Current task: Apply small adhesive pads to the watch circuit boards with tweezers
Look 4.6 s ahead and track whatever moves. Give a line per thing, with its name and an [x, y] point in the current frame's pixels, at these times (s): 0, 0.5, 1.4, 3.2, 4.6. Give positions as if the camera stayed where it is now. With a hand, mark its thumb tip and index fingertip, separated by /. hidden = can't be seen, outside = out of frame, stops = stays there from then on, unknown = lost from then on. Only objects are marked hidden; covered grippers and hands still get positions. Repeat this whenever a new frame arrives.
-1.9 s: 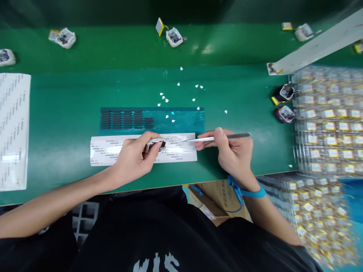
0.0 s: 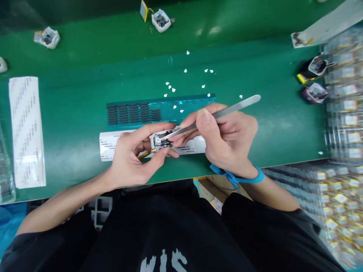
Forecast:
metal tweezers: [212, 117] [209, 117] hidden hidden [185, 136]
white watch case with battery: [162, 141] [162, 141] [151, 119] [126, 106] [124, 96]
left hand: [169, 151]/[177, 130] [170, 151]/[177, 131] [154, 125]/[160, 111] [134, 107]/[120, 117] [129, 95]/[119, 88]

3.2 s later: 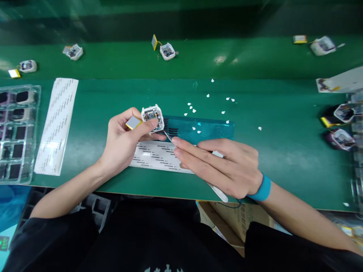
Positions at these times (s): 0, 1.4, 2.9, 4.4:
metal tweezers: hidden [207, 160] [210, 155] [196, 150]
white watch case with battery: [153, 119] [150, 109] hidden [85, 64]
white watch case with battery: [74, 52] [74, 52] [80, 40] [164, 151]
left hand: [160, 122]/[146, 129] [157, 110]/[149, 102] [76, 34]/[82, 41] [173, 149]/[174, 145]

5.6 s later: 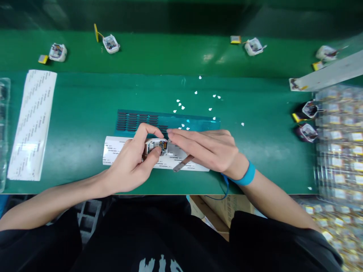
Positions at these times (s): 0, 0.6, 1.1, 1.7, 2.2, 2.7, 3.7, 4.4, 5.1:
metal tweezers: [183, 163] [177, 165] [214, 134] [236, 160] [239, 160] [229, 149] [216, 157] [192, 131] [201, 151]
white watch case with battery: [155, 148] [157, 152] [170, 160] [172, 151] [171, 153] [166, 150] [164, 150] [162, 137] [142, 107]
left hand: [160, 148]/[161, 140] [158, 152]/[161, 148] [169, 163]/[175, 156] [170, 153]/[174, 151] [170, 154]/[175, 154] [169, 159]/[180, 141] [167, 152]/[178, 143] [158, 133]/[165, 132] [140, 107]/[150, 112]
right hand: [180, 147]/[169, 139] [175, 151]/[162, 147] [198, 139]/[187, 145] [226, 153]/[210, 161] [229, 155]/[215, 158] [207, 143]/[189, 147] [194, 150]/[180, 149] [180, 130]/[170, 128] [186, 138]/[168, 136]

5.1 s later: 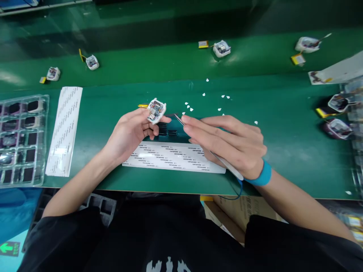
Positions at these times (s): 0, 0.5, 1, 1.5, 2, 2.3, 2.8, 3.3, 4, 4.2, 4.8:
metal tweezers: [210, 148] [196, 155] [194, 156] [201, 150] [204, 154] [197, 159] [200, 152] [199, 141] [205, 135] [204, 139] [193, 150]
white watch case with battery: [156, 110] [159, 116] [160, 117] [160, 121] [89, 67] [94, 73] stops
white watch case with battery: [92, 62] [92, 62] [92, 62] [92, 62] [92, 62] [51, 57] hidden [179, 138] [170, 140] stops
left hand: [152, 111]/[161, 115] [156, 121]/[153, 122] [162, 124]/[154, 125] [167, 130]/[158, 125] [107, 75]/[106, 63] [80, 63]/[73, 63] [73, 24]/[76, 34] [177, 139]/[184, 130] [177, 140]/[178, 137] [177, 140]/[179, 140] [177, 138]/[176, 141]
right hand: [195, 137]/[178, 134] [186, 141]/[168, 143] [182, 144]/[167, 145] [184, 143]/[169, 138] [189, 137]/[177, 134] [185, 144]/[170, 143] [188, 145]/[176, 142] [184, 139]/[183, 131] [185, 134]/[183, 134] [187, 134]/[183, 134] [194, 136]/[180, 136]

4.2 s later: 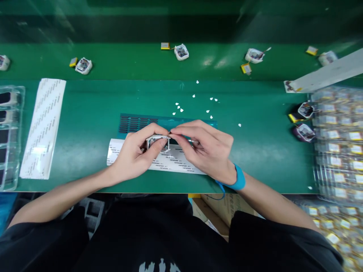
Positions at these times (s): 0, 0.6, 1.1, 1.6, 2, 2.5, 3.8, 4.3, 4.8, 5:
metal tweezers: [192, 141] [181, 150] [182, 148] [179, 154] [176, 158] [195, 130] [244, 152] [219, 156] [217, 157] [226, 157]
white watch case with battery: [158, 143] [158, 144] [159, 143] [158, 141] [160, 143] [165, 144] [176, 157] [177, 157] [177, 158] [174, 156]
left hand: [166, 140]/[168, 140] [166, 138]/[165, 141] [167, 137]/[168, 139] [162, 138]/[163, 130] [163, 142]/[160, 137] [167, 146]/[165, 138] [182, 159]/[187, 154] [182, 167]/[189, 148] [180, 163]/[188, 149] [175, 154]/[184, 146]
right hand: [176, 135]/[171, 135] [183, 137]/[169, 136] [178, 136]/[169, 132] [177, 142]/[166, 133] [176, 147]/[161, 136] [170, 137]/[169, 142] [238, 144]/[220, 147] [210, 150]/[193, 151] [204, 152]/[189, 154] [219, 150]/[203, 149]

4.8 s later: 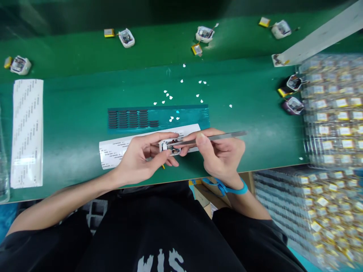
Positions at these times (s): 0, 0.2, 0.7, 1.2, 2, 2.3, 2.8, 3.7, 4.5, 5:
metal tweezers: [208, 139] [216, 137] [181, 116] [182, 131] [188, 121] [179, 140] [171, 144] [174, 142] [175, 129] [178, 138]
white watch case with battery: [170, 147] [167, 145] [148, 123] [148, 123] [111, 98] [107, 98] [115, 106] [115, 100] hidden hidden
white watch case with battery: [126, 38] [126, 38] [126, 38] [126, 38] [126, 38] [126, 38] [126, 38] [126, 38] [126, 38] [101, 52]
left hand: [173, 152]/[180, 137] [167, 143]/[175, 134] [149, 127]/[154, 124] [149, 125]/[157, 121] [125, 98]/[131, 100] [129, 104]/[127, 103] [135, 113]/[118, 120] [139, 107]/[128, 113] [92, 34]/[78, 38] [109, 60]/[99, 45]
right hand: [194, 136]/[180, 140] [209, 131]/[193, 132] [172, 119]/[166, 131] [172, 122]/[160, 121] [174, 118]/[161, 114] [170, 136]/[153, 136] [159, 137]/[150, 134] [165, 136]/[148, 132] [167, 126]/[161, 118] [165, 130]/[167, 124]

